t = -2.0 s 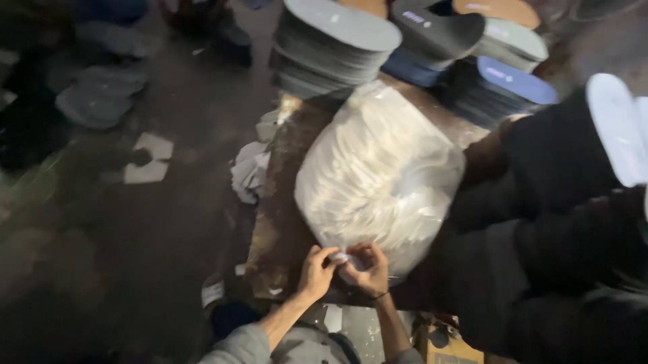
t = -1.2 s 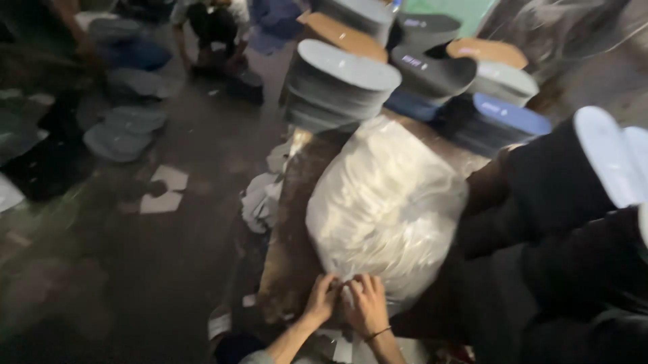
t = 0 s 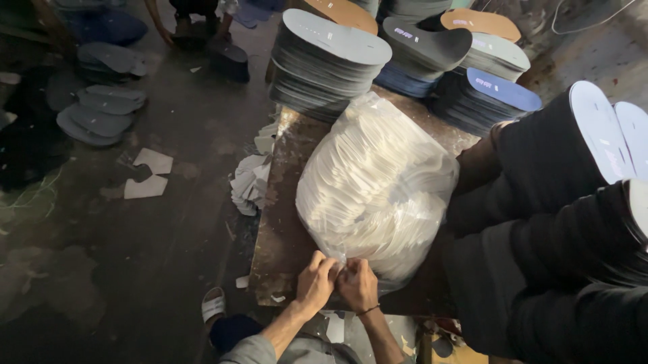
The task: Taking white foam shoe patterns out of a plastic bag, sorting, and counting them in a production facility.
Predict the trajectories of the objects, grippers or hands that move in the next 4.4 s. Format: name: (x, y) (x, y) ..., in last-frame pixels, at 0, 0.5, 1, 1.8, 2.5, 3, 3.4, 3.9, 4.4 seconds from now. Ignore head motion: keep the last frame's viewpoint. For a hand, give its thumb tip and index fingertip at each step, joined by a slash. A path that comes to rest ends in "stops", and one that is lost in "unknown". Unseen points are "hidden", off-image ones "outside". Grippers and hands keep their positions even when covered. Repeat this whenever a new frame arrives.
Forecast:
left hand: (338, 266)/(333, 259) (338, 264)/(336, 262) (340, 268)/(343, 265) (339, 272)/(338, 266) (340, 264)/(340, 260) (342, 260)/(340, 255) (343, 269)/(343, 265) (340, 268)/(342, 261) (346, 262)/(346, 260)

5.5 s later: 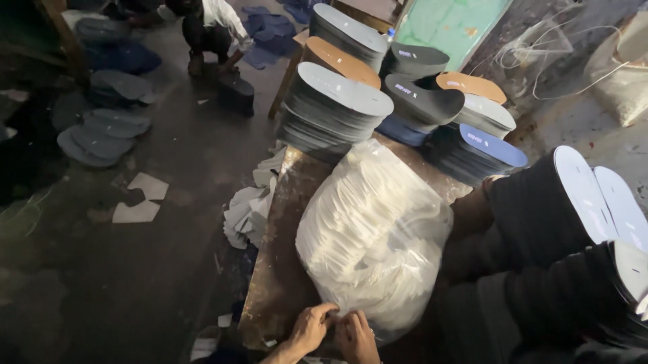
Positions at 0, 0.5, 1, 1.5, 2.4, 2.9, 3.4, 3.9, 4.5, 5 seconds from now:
clear plastic bag of foam patterns: (374, 239) (368, 238) (367, 235) (372, 237) (389, 240) (389, 244) (376, 243) (376, 240) (387, 210) (383, 248)
left hand: (332, 316)/(335, 306) (337, 317)/(335, 315) (329, 317)/(329, 320) (341, 318)/(336, 322) (351, 317)/(352, 317) (353, 305)/(350, 299) (349, 299)/(346, 299) (342, 288)/(344, 289) (354, 320)/(346, 294) (350, 334)/(340, 320)
right hand: (339, 324)/(343, 320) (338, 329)/(341, 325) (336, 336)/(338, 336) (343, 337)/(345, 336) (351, 340)/(353, 337) (356, 311)/(363, 306) (344, 313)/(349, 310) (357, 344)/(360, 328) (373, 320)/(362, 294) (379, 317)/(374, 310)

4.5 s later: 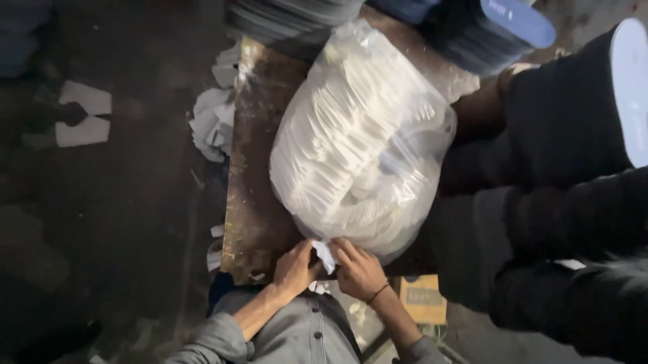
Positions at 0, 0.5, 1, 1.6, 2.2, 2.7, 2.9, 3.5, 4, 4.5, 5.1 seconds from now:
clear plastic bag of foam patterns: (362, 144) (360, 187) (366, 182) (386, 161) (389, 133) (384, 129) (387, 131) (386, 131) (381, 127) (388, 121) (375, 107)
left hand: (325, 265)/(317, 240) (321, 278)/(311, 265) (294, 271)/(288, 270) (323, 220)/(307, 184) (358, 182)/(353, 126) (323, 136)/(331, 114) (315, 100)/(310, 92) (336, 154)/(333, 124) (269, 217)/(263, 198) (225, 223)/(220, 208) (180, 216)/(173, 202)
right hand: (343, 270)/(331, 247) (349, 267)/(344, 263) (451, 237)/(449, 231) (425, 265)/(448, 254) (372, 228)/(396, 219) (374, 213)/(399, 197) (379, 238)/(409, 232) (395, 199)/(403, 190) (365, 179)/(378, 170) (369, 163)/(383, 157) (352, 155)/(370, 152)

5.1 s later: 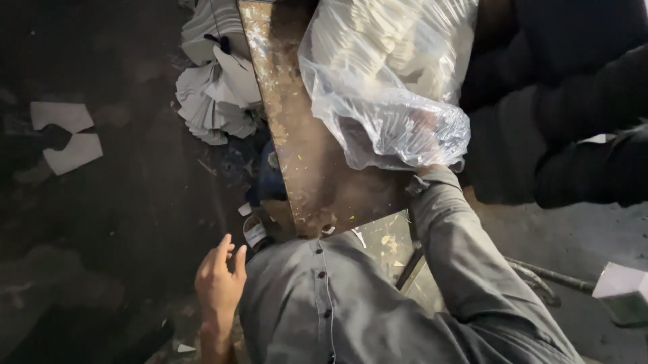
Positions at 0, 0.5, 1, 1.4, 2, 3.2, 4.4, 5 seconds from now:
clear plastic bag of foam patterns: (390, 59) (384, 117) (438, 142) stops
thick stack of white foam patterns: hidden (377, 192) (380, 251) (348, 295) (332, 319) (377, 230) (404, 222) (441, 231)
left hand: (241, 248)/(228, 236) (300, 246)/(290, 228) (338, 286)/(307, 225) (319, 280)/(300, 243) (289, 267)/(285, 238) (363, 259)/(327, 226) (406, 259)/(363, 246) (377, 270)/(346, 266)
right hand: (386, 123)/(402, 112) (399, 207)/(414, 197) (403, 300)/(415, 254) (380, 335)/(380, 297) outside/(355, 344) (431, 196)/(415, 189) (442, 219)/(432, 201) (442, 278)/(439, 257)

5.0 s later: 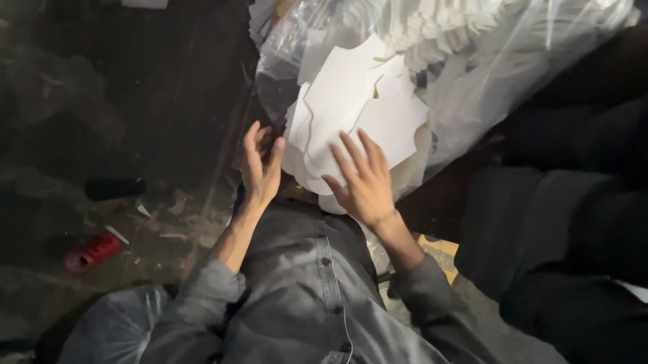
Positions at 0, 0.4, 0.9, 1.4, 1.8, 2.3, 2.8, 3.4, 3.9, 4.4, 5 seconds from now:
thick stack of white foam patterns: (352, 119) (313, 123) stops
thin bunch of white foam patterns: hidden (393, 117) (132, 198) (160, 186) (174, 177) (159, 239) (175, 232) (188, 231) (190, 243) (180, 233) (185, 243)
white foam shoe pattern: hidden hidden (316, 114) (407, 116) (182, 148) hidden hidden hidden hidden hidden hidden
left hand: (283, 144)/(259, 123) (220, 207)/(203, 170) (107, 223)/(154, 192) (144, 201)/(165, 169) (163, 213)/(198, 189) (125, 288)/(170, 248) (171, 275)/(176, 214) (177, 277)/(178, 212) (173, 250)/(162, 206) (175, 249)/(162, 212) (166, 277)/(164, 213)
right hand: (327, 177)/(333, 143) (342, 169)/(352, 154) (315, 175)/(317, 145) (416, 160)/(412, 151) (212, 234)/(201, 213) (205, 236)/(196, 219) (209, 253)/(196, 237) (223, 234)/(210, 220) (220, 232)/(214, 231) (216, 246)/(195, 243) (234, 230)/(234, 226)

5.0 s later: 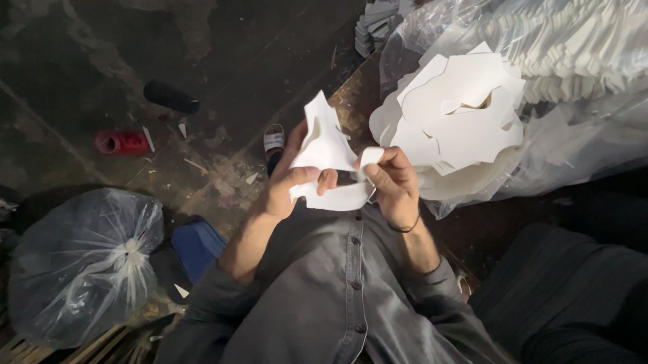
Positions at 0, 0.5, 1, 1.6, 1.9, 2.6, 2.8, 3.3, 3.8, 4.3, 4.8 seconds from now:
thin bunch of white foam patterns: (326, 154) (204, 135) (223, 133) (254, 140) (260, 141) (361, 143) (301, 131) (320, 138) (328, 136) (368, 134) (282, 136)
white foam shoe pattern: hidden hidden hidden hidden (469, 114) (369, 113) hidden hidden hidden hidden hidden
white foam shoe pattern: hidden hidden hidden hidden hidden (471, 112) (473, 109) (462, 104) (474, 104) (390, 128) hidden
left hand: (311, 170)/(322, 118) (149, 161)/(155, 147) (163, 168)/(197, 130) (180, 167)/(253, 139) (211, 166)/(254, 129) (323, 179)/(336, 132) (267, 152)/(296, 114) (289, 160)/(321, 123) (305, 155)/(333, 127) (336, 167)/(346, 155) (273, 153)/(300, 116)
right hand: (372, 167)/(372, 164) (477, 163)/(473, 163) (346, 192)/(343, 170) (321, 193)/(324, 185) (381, 154)/(402, 138) (330, 172)/(336, 160) (400, 149)/(415, 122) (451, 147)/(444, 138) (481, 127)/(471, 121) (367, 182)/(358, 164) (412, 168)/(414, 148)

